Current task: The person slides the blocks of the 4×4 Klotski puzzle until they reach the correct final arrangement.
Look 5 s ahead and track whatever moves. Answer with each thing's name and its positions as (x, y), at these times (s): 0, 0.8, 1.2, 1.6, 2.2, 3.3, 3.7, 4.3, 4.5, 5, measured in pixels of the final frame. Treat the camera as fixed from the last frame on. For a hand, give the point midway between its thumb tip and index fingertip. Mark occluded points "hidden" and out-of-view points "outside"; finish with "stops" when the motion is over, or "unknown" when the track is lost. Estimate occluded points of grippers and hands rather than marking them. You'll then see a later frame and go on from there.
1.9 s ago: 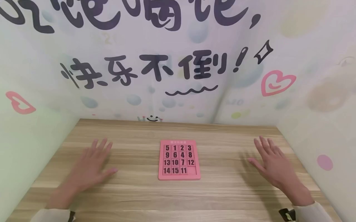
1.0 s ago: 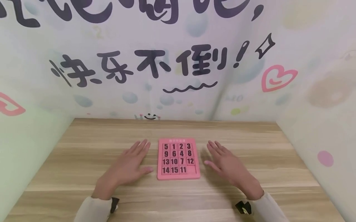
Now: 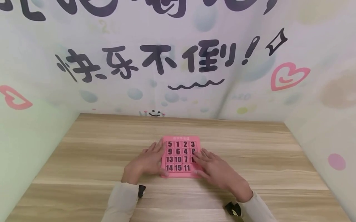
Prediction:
pink number 12 tile: (194, 160) (194, 159) (194, 160) (194, 161) (194, 163) (195, 167) stops
right hand: (193, 163) (190, 167) (191, 168) (191, 168) (192, 170) (192, 175) (192, 173) (192, 159) (191, 158) (190, 161)

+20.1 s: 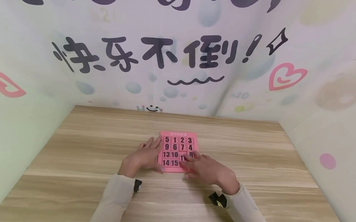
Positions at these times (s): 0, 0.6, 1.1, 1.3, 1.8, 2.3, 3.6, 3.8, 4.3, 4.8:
right hand: (181, 169) (181, 167) (181, 165) (181, 165) (181, 166) (179, 166) (174, 173) (174, 173) (177, 172) (179, 172)

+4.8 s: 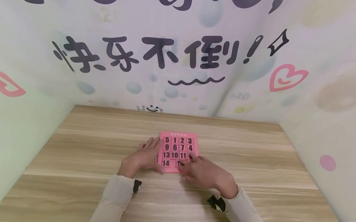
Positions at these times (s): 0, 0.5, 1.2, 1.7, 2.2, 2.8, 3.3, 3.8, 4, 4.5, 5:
pink number 14 tile: (166, 163) (166, 163) (166, 163) (166, 163) (166, 163) (167, 163) (170, 164) (173, 164) (174, 164) hidden hidden
right hand: (179, 173) (181, 173) (181, 172) (171, 169) (165, 172) (166, 172) (169, 172) (171, 171) (173, 171) (170, 168) (165, 165)

